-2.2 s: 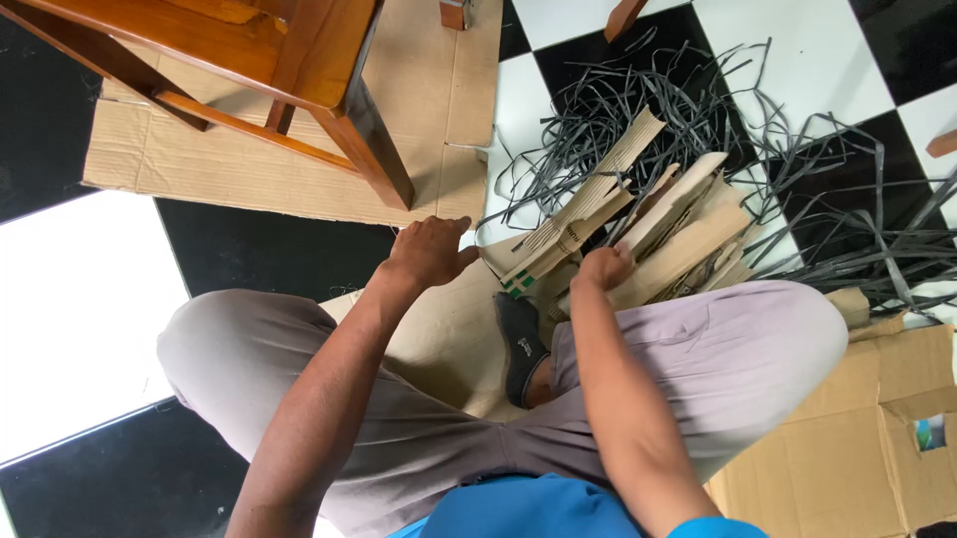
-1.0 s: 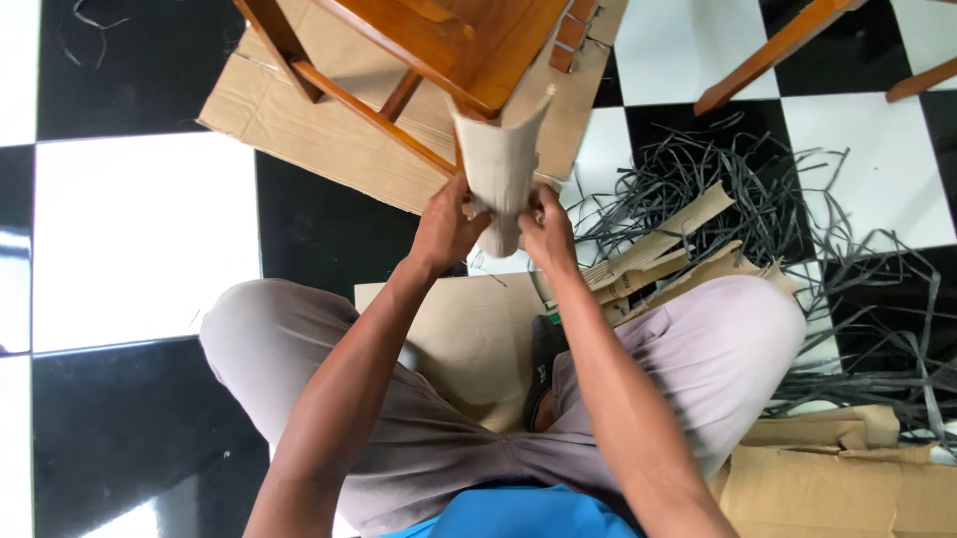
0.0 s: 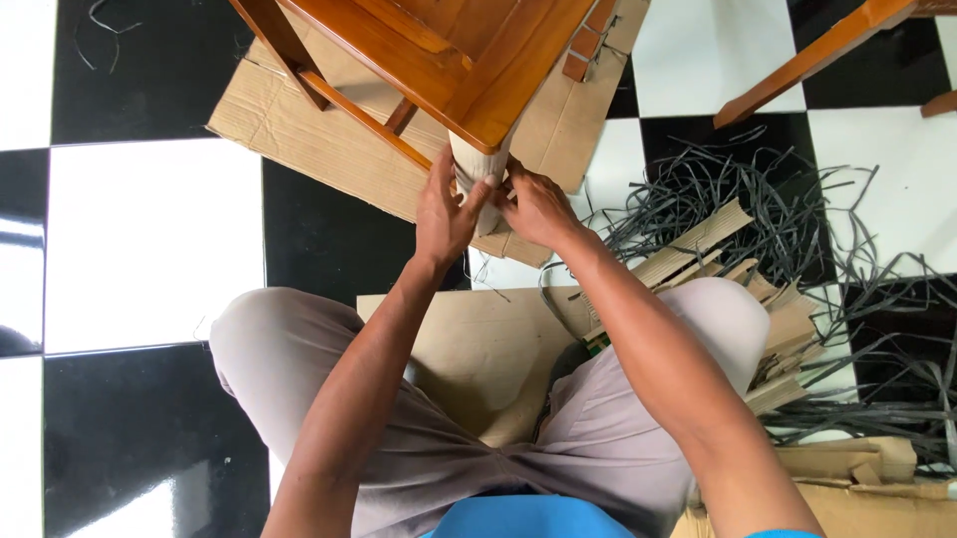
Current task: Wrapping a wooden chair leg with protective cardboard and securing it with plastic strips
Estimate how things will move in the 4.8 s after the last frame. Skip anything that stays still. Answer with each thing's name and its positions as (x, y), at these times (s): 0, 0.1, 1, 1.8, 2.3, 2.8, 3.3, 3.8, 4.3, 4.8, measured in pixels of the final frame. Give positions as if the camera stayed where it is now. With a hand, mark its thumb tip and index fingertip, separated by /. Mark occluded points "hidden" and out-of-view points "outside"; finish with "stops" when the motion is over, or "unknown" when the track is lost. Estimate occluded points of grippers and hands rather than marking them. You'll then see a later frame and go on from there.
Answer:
dark grey plastic strip: hidden hidden (547, 264) (488, 232) (476, 224) (504, 212) (560, 135) (511, 149) stops
left hand: (493, 175)/(455, 140) (494, 174)/(456, 140) (485, 209)/(426, 174) (478, 233)/(481, 234) (471, 235)/(473, 228) (464, 208)/(447, 192) (491, 167)/(447, 126) (491, 172)/(456, 130) (430, 113)/(458, 124) (441, 112)/(446, 109)
right hand: (496, 193)/(506, 162) (497, 196)/(503, 160) (557, 261)/(557, 270) (545, 221)/(538, 225) (506, 226)/(511, 232) (530, 198)/(530, 214) (559, 140)/(556, 145) (500, 167)/(498, 147) (450, 160)/(478, 141) (455, 163)/(484, 149)

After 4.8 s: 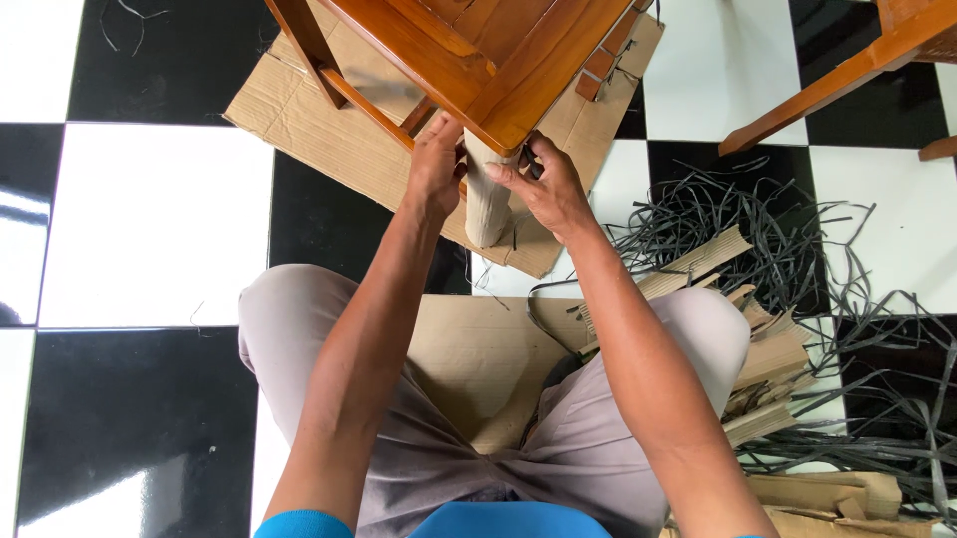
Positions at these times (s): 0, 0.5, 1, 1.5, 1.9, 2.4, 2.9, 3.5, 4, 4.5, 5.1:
curled corrugated cardboard piece: (489, 190) (492, 185) (500, 182) (497, 177) (498, 177) (493, 168) (495, 168) (486, 179) stops
dark grey plastic strip: (525, 157) (467, 152) (487, 162) (530, 132) (504, 170) (527, 147) (509, 175) (495, 171) (490, 181) stops
left hand: (466, 115)/(471, 113) (473, 154)/(467, 150) (505, 161)/(493, 162) (509, 163)/(495, 169) (509, 164)/(494, 173) (513, 154)/(492, 169) (514, 156)/(490, 167) (496, 171)/(486, 168) (495, 187)/(491, 188) (510, 196)/(500, 194) (482, 208)/(485, 195)
right hand: (478, 163)/(506, 153) (492, 156)/(528, 150) (526, 171)/(523, 176) (566, 153)/(567, 161) (521, 182)/(514, 175) (575, 168)/(563, 155) (527, 191)/(514, 178) (504, 201)/(498, 194) (495, 217)/(493, 221) (490, 183)/(488, 179) (495, 187)/(487, 183)

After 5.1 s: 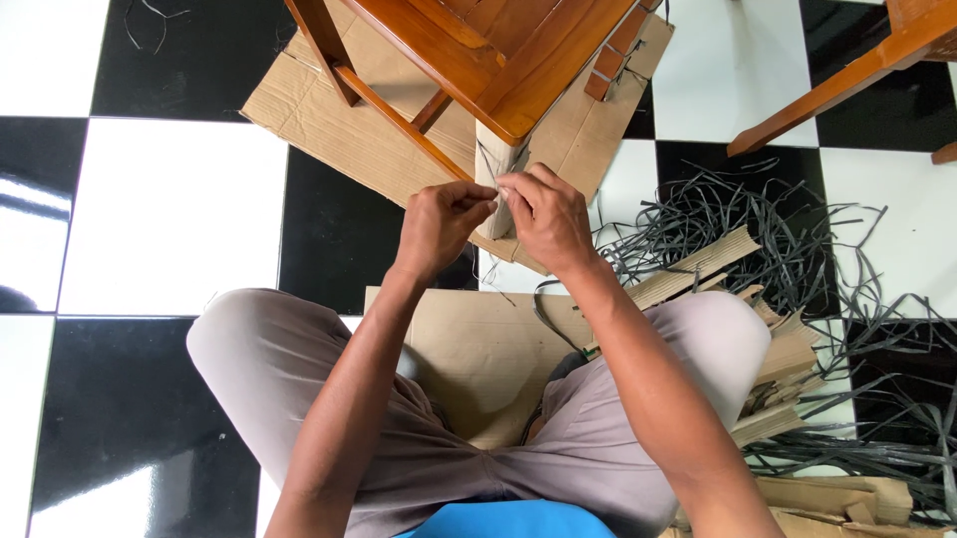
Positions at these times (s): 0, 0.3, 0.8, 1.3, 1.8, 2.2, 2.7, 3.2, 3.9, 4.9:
left hand: (491, 211)/(494, 197) (491, 189)/(489, 195) (471, 174)/(493, 172) (492, 192)/(501, 173) (488, 193)/(481, 197) (471, 174)/(463, 181) (470, 167)/(464, 177) (511, 197)/(511, 194) (500, 213)/(507, 198) (492, 183)/(492, 187)
right hand: (504, 190)/(496, 185) (502, 191)/(500, 192) (498, 184)/(504, 187) (501, 190)/(496, 186) (515, 172)/(517, 162) (527, 163)/(528, 154) (517, 179)/(518, 173) (509, 210)/(507, 204) (503, 192)/(506, 186) (505, 182)/(498, 178)

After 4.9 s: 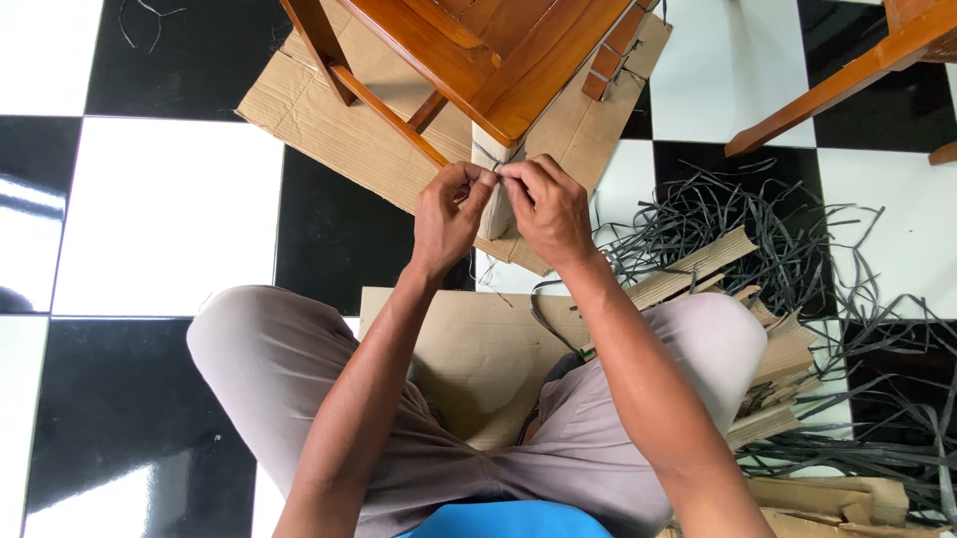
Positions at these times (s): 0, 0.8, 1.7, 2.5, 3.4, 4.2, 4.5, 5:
dark grey plastic strip: (496, 166) (497, 162) (498, 165) (511, 165) (510, 146) stops
dark grey plastic strip: hidden hidden hidden hidden hidden (574, 270) (547, 261) (490, 282)
left hand: (494, 179)/(494, 184) (496, 176)/(497, 177) (496, 186)/(493, 179) (507, 184)/(507, 190) (511, 219)/(505, 223) (509, 292)/(510, 287) (512, 269)/(508, 269) (495, 245)/(502, 249)
right hand: (506, 178)/(500, 173) (510, 175)/(501, 170) (504, 186)/(498, 179) (527, 154)/(550, 155) (607, 173)/(609, 166) (570, 272)/(574, 262) (551, 260)/(545, 258) (489, 338)/(494, 345)

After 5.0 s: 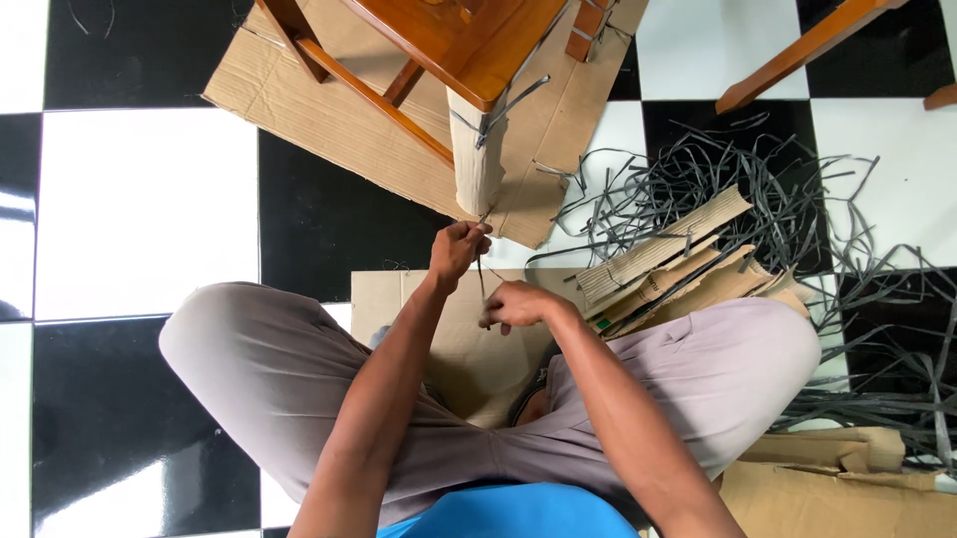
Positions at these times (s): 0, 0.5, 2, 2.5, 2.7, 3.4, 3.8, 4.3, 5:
dark grey plastic strip: (480, 266) (514, 237) (508, 123) (487, 155) (474, 174) stops
left hand: (483, 227)/(490, 231) (507, 256)/(509, 261) (453, 146)/(451, 146) (460, 164)/(460, 161) (465, 169)/(464, 168) (483, 174)/(483, 176) (485, 180)/(483, 174) (481, 196)/(480, 193) (471, 171)/(476, 171)
right hand: (482, 324)/(488, 330) (517, 209)/(516, 209) (525, 131)/(519, 133) (509, 158)/(502, 148) (492, 176)/(487, 167) (489, 207)/(481, 197) (489, 199)/(486, 189) (501, 191)/(478, 179) (487, 184)/(484, 179)

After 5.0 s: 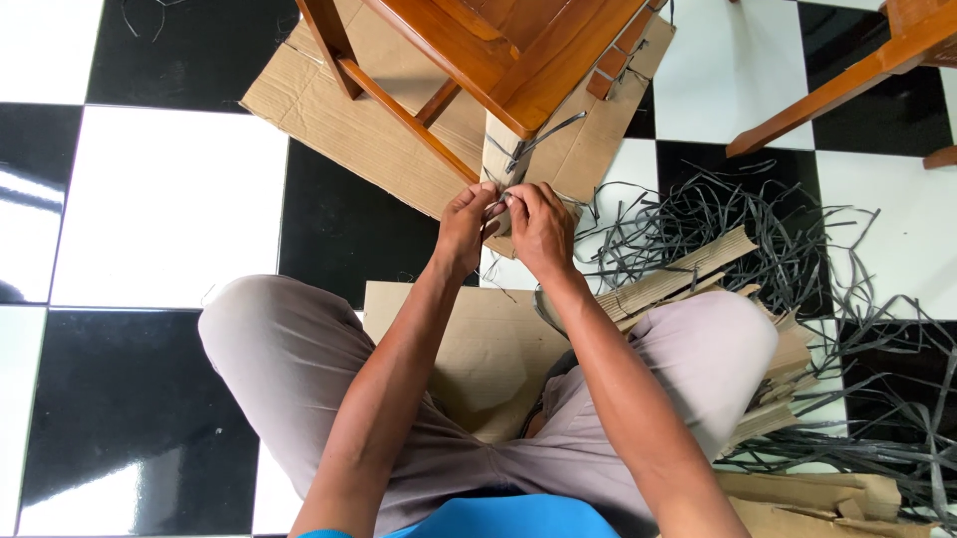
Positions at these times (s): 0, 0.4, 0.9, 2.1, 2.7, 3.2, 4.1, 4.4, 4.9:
left hand: (494, 188)/(498, 189) (498, 193)/(500, 192) (512, 212)/(508, 198) (488, 188)/(478, 206) (503, 221)/(491, 232) (489, 186)/(492, 203) (495, 193)/(497, 193) stops
right hand: (510, 201)/(508, 196) (513, 195)/(512, 190) (514, 206)/(509, 199) (538, 194)/(532, 185) (509, 205)/(503, 191) (507, 203)/(497, 195) (500, 196)/(501, 190) stops

